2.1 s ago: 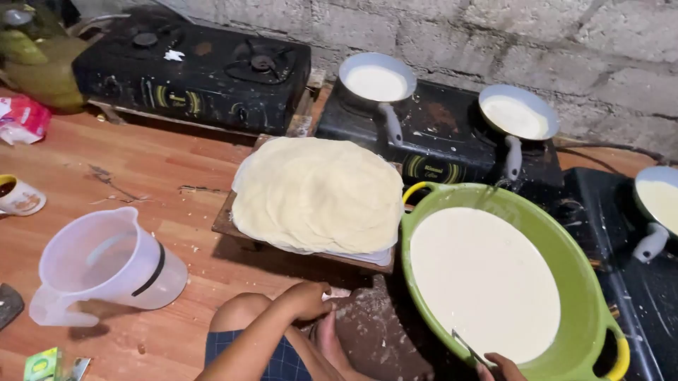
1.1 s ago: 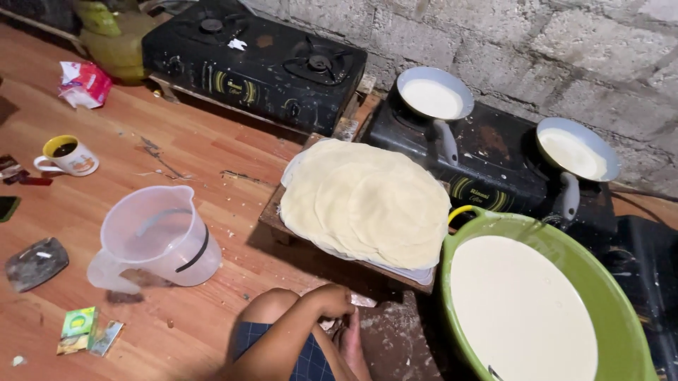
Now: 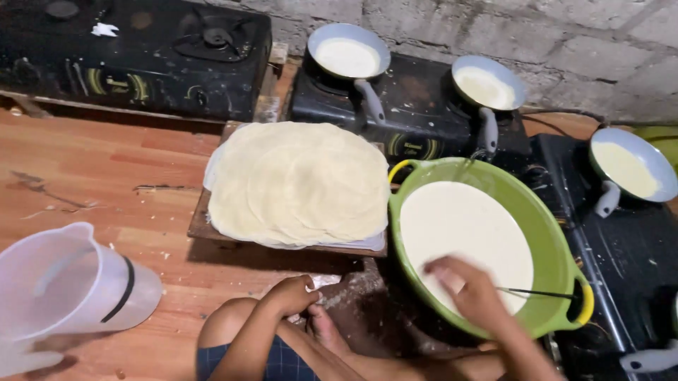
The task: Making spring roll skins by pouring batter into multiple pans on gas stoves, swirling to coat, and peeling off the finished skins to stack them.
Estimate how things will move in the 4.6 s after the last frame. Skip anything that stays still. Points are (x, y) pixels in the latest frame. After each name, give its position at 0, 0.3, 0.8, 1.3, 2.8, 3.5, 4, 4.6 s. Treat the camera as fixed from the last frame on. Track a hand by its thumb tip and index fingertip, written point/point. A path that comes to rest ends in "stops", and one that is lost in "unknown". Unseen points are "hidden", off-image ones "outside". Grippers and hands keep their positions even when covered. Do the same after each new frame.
metal ladle with black handle: (536, 293) (538, 280) (527, 316) (509, 333) (536, 320) (500, 257) (487, 251) (474, 245)
left hand: (320, 292)/(314, 287) (323, 289)/(317, 284) (322, 292)/(317, 289) (319, 292)/(316, 286) (391, 298)/(393, 284) (368, 296)/(367, 284) (364, 289)/(365, 283) (362, 286)/(363, 284)
right hand: (430, 287)/(426, 283) (564, 289)/(560, 280) (561, 328)/(562, 331) (516, 342)/(510, 334) (520, 325)/(520, 310) (524, 257)/(513, 244) (520, 202)/(498, 194) (497, 233)/(485, 231)

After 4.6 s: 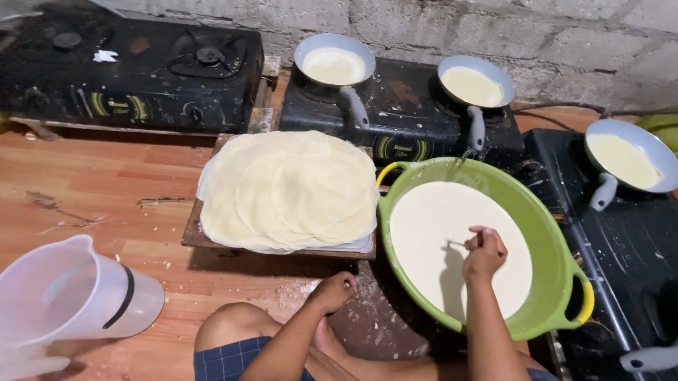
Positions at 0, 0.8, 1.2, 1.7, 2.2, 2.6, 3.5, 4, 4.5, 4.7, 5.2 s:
metal ladle with black handle: (459, 243) (450, 260) (494, 296) (455, 300) (461, 255) (490, 262) (463, 275) (462, 283) (467, 278) (488, 253) (479, 250)
right hand: (485, 230)/(472, 228) (474, 251)/(462, 253) (505, 279)/(491, 277) (467, 296)/(451, 292) (482, 257)/(475, 247) (504, 267)/(496, 253) (477, 271)/(463, 269) (474, 282)/(458, 281) (484, 275)/(468, 274) (503, 262)/(501, 254) (500, 256)/(491, 254)

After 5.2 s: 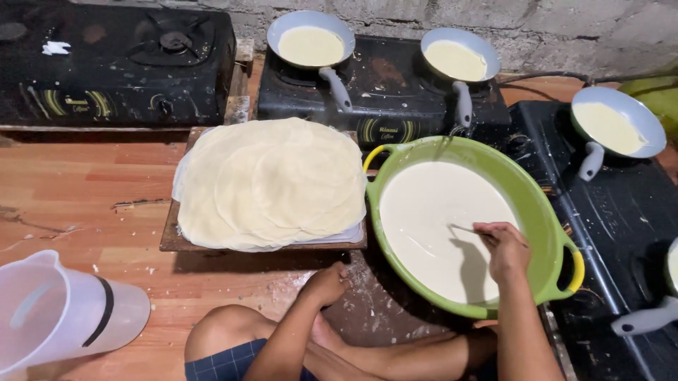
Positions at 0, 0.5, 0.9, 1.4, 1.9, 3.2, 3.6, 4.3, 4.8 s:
metal ladle with black handle: (469, 230) (479, 240) (480, 237) (478, 240) (484, 250) (484, 305) (535, 280) (471, 274) (511, 263)
right hand: (491, 235)/(482, 233) (491, 247)/(481, 240) (493, 243)/(480, 241) (495, 243)/(481, 241) (507, 255)/(491, 256) (519, 320)/(512, 314) (550, 316)/(549, 302) (510, 318)/(495, 308) (539, 327)/(530, 310)

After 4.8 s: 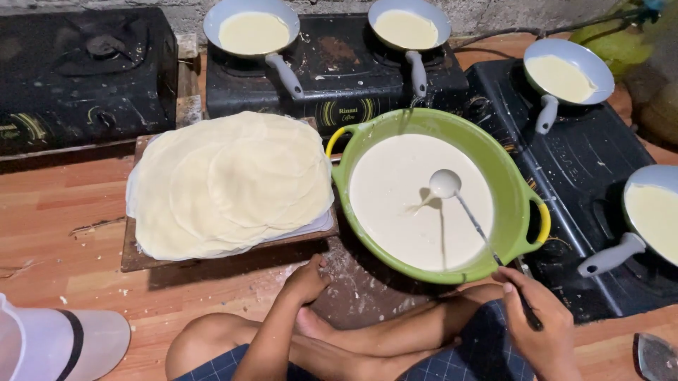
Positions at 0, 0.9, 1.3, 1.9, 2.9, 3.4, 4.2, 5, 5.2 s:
metal ladle with black handle: (478, 229) (438, 243) (446, 253) (437, 273) stops
blue-grey frying pan: (654, 216) (654, 216) (654, 216) (654, 216) outside (396, 163) (485, 92) outside (675, 219)
right hand: (508, 287)/(499, 271) (476, 284)/(465, 273) (465, 290)/(455, 278) (435, 286)/(437, 266) (589, 262)/(604, 261) (475, 286)/(447, 262) (489, 250)/(509, 217) (648, 300)/(656, 296) (672, 290)/outside

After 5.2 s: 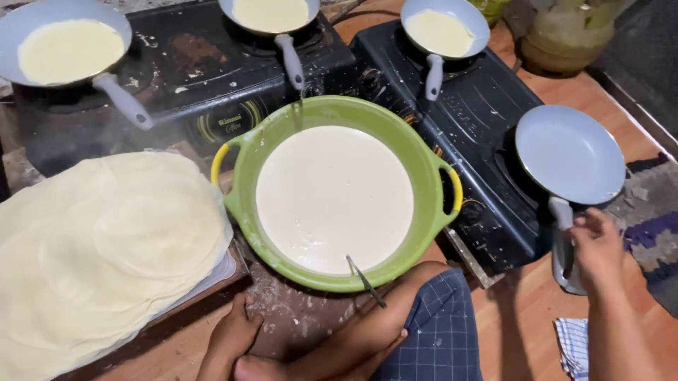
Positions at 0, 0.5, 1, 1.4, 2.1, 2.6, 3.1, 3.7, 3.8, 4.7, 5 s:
blue-grey frying pan: (445, 26) (436, 27) (418, 32) (242, 143) (225, 39) (458, 25) (448, 34) (435, 35) stops
blue-grey frying pan: (269, 11) (269, 11) (269, 11) (269, 11) (269, 11) (269, 11) (269, 11) (270, 13) (264, 23) (184, 6) (265, 3)
left hand: (257, 316)/(250, 307) (263, 320)/(250, 307) (264, 322)/(249, 311) (256, 332)/(243, 312) (237, 350)/(228, 322) (254, 328)/(246, 313) (246, 315)/(246, 303) (252, 328)/(240, 315) (252, 330)/(241, 319) (227, 362)/(220, 332) (241, 335)/(229, 316)
right hand: (569, 225)/(581, 210) (437, 75)/(450, 72) (419, 125)/(425, 121) (362, 234)/(344, 220) (317, 221)/(323, 183) (451, 89)/(450, 91) (440, 77)/(447, 88) (282, 75)/(282, 74) (279, 88)/(283, 91) (278, 185)/(276, 142) (286, 92)/(295, 89)

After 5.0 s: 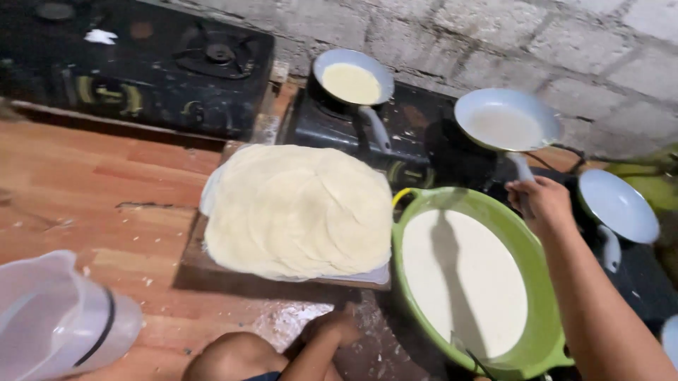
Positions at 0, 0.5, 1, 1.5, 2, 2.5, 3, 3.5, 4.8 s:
metal ladle with black handle: (472, 358) (472, 358) (472, 358) (472, 358) (472, 358) (472, 358) (472, 358) (472, 358) (507, 326)
blue-grey frying pan: (671, 341) (671, 341) (671, 341) (671, 341) (671, 341) (671, 341) (671, 341) (671, 341) outside
blue-grey frying pan: (507, 121) (487, 116) stops
blue-grey frying pan: (353, 77) (353, 77) (354, 77) (397, 97) (387, 101) (376, 83) (359, 80) stops
left hand: (367, 329)/(353, 309) (367, 321)/(353, 304) (360, 332)/(354, 313) (361, 338)/(349, 317) (350, 347)/(344, 314) (364, 329)/(350, 310) (364, 328)/(352, 315) (387, 332)/(387, 321) (654, 366)/(631, 344)
right hand: (511, 184)/(520, 186) (481, 157)/(481, 157) (371, 132)/(375, 126) (440, 174)/(443, 179) (442, 209)/(453, 193) (403, 131)/(403, 135) (410, 162)/(410, 157) outside/(526, 367) outside

